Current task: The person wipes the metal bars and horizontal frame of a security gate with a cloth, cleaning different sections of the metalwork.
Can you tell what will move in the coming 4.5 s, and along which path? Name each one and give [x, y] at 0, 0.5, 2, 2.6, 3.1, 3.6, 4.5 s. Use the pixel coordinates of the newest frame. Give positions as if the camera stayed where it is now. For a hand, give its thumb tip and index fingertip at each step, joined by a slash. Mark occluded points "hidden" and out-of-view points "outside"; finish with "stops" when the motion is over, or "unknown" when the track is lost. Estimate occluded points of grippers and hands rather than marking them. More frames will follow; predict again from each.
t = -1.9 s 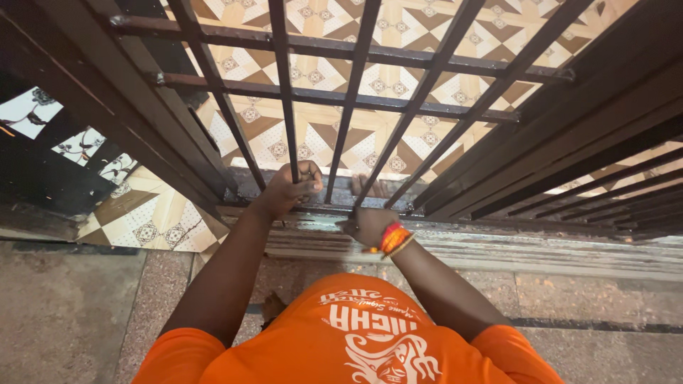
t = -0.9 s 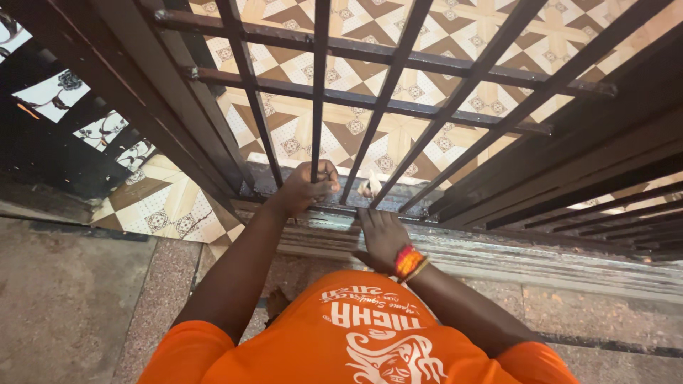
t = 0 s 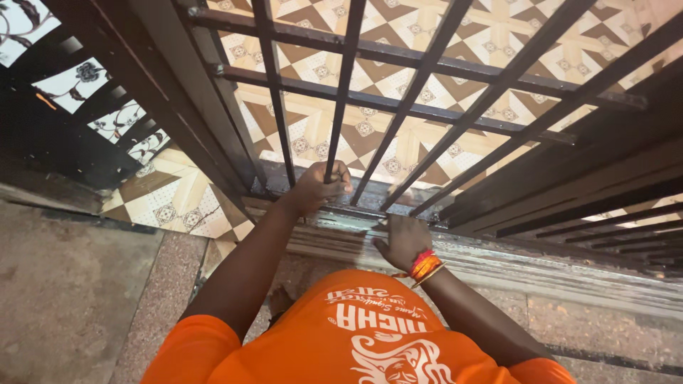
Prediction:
small off-white cloth: hidden hidden hidden hidden [414, 197] [372, 191] [369, 188]
right hand: [372, 240]/[392, 223] [315, 241]/[324, 223] [372, 246]/[382, 229] [317, 242]/[308, 207] [373, 254]/[394, 216] [350, 239]/[354, 217] [356, 245]/[355, 213]

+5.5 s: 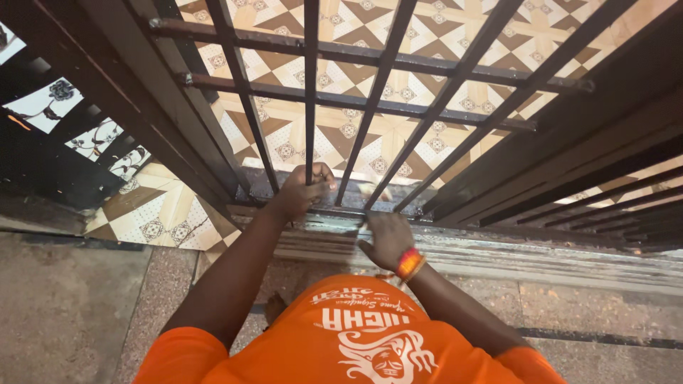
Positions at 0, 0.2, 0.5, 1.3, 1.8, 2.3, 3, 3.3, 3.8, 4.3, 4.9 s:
small off-white cloth: [380, 193] [396, 193] hidden hidden [371, 183] hidden hidden hidden [392, 190] [381, 204] [368, 223]
right hand: [358, 244]/[368, 221] [357, 244]/[374, 217] [302, 241]/[297, 212] [313, 233]/[316, 212] [358, 240]/[360, 222] [306, 239]/[301, 211] [358, 241]/[376, 219] [309, 245]/[303, 211] [363, 238]/[378, 214] [321, 235]/[318, 202] [383, 230]/[382, 220]

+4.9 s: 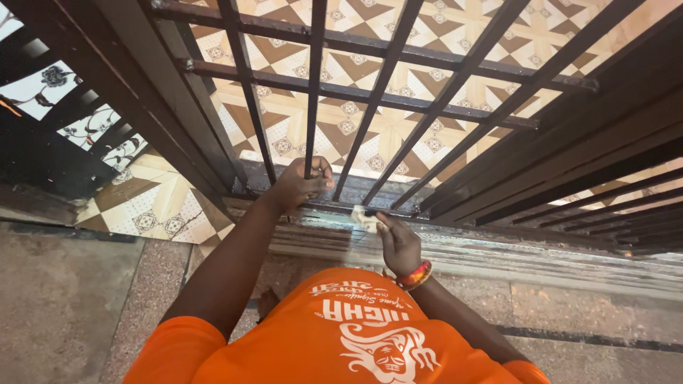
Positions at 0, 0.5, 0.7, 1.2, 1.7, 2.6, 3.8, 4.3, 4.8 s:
small off-white cloth: [366, 220] [388, 224] [387, 221] [360, 256] [396, 218] [368, 211] [326, 204] [342, 206] [358, 208]
right hand: [381, 226]/[380, 217] [394, 228]/[391, 221] [391, 225]/[394, 218] [372, 253]/[367, 257] [395, 227]/[397, 221] [378, 213]/[378, 198] [337, 217]/[329, 205] [331, 215]/[347, 219] [287, 218]/[283, 208]

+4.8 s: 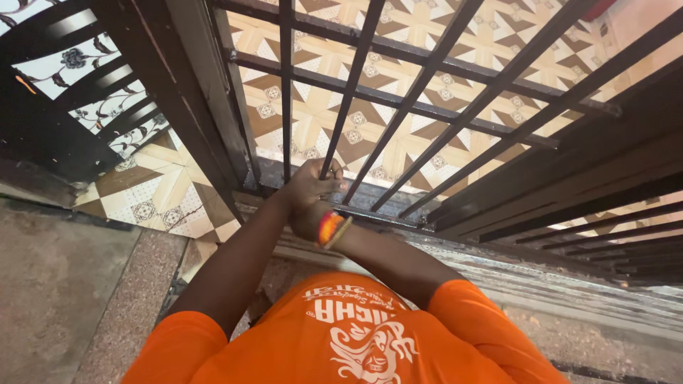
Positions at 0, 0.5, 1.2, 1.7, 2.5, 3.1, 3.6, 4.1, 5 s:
small off-white cloth: [364, 214] [379, 217] [375, 219] [373, 220] [368, 221] [364, 221] [333, 215] [334, 212] [342, 218]
right hand: [292, 219]/[289, 208] [382, 223]/[385, 219] [290, 215]/[285, 205] [371, 229]/[384, 224] [305, 217]/[302, 209] [371, 229]/[370, 216] [330, 224]/[336, 215] [328, 227]/[343, 223] [336, 235]/[352, 235]

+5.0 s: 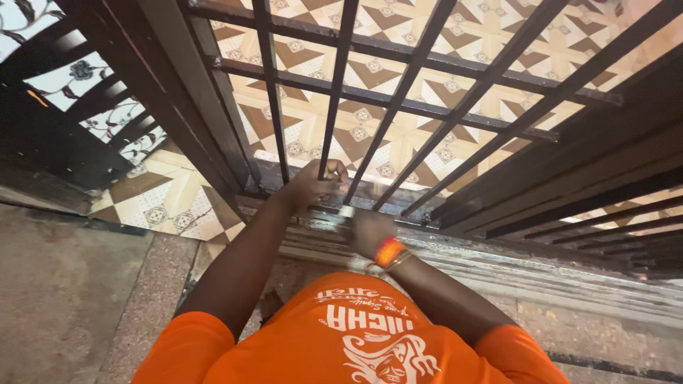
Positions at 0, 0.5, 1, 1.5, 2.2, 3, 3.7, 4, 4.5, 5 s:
small off-white cloth: [347, 213] [326, 206] [343, 210] [353, 210] [339, 209] [322, 209] [364, 214] [371, 217] [382, 222] [371, 215]
right hand: [341, 231]/[358, 231] [327, 222]/[327, 197] [337, 226]/[350, 226] [351, 220]/[362, 193] [315, 216]/[314, 207] [323, 220]/[327, 201] [360, 211]/[365, 210] [311, 218]/[315, 213] [392, 230]/[384, 215] [311, 213]/[309, 213]

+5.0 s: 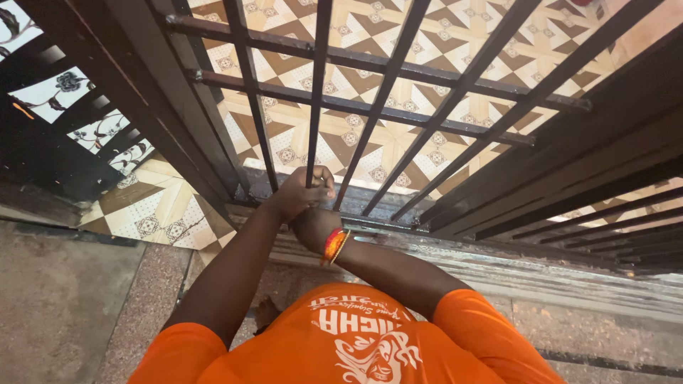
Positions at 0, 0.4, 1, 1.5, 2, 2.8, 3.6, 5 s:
left hand: [334, 197]/[328, 192] [332, 190]/[327, 189] [335, 193]/[332, 190] [337, 189]/[329, 185] [369, 233]/[353, 204] [435, 369]/[460, 334] outside/[467, 342] [325, 188]/[318, 198]
right hand: [301, 224]/[300, 224] [356, 225]/[362, 226] [299, 222]/[310, 222] [351, 227]/[372, 211] [333, 228]/[351, 195] [346, 229]/[359, 219] [356, 224]/[364, 219] [350, 232]/[366, 215]

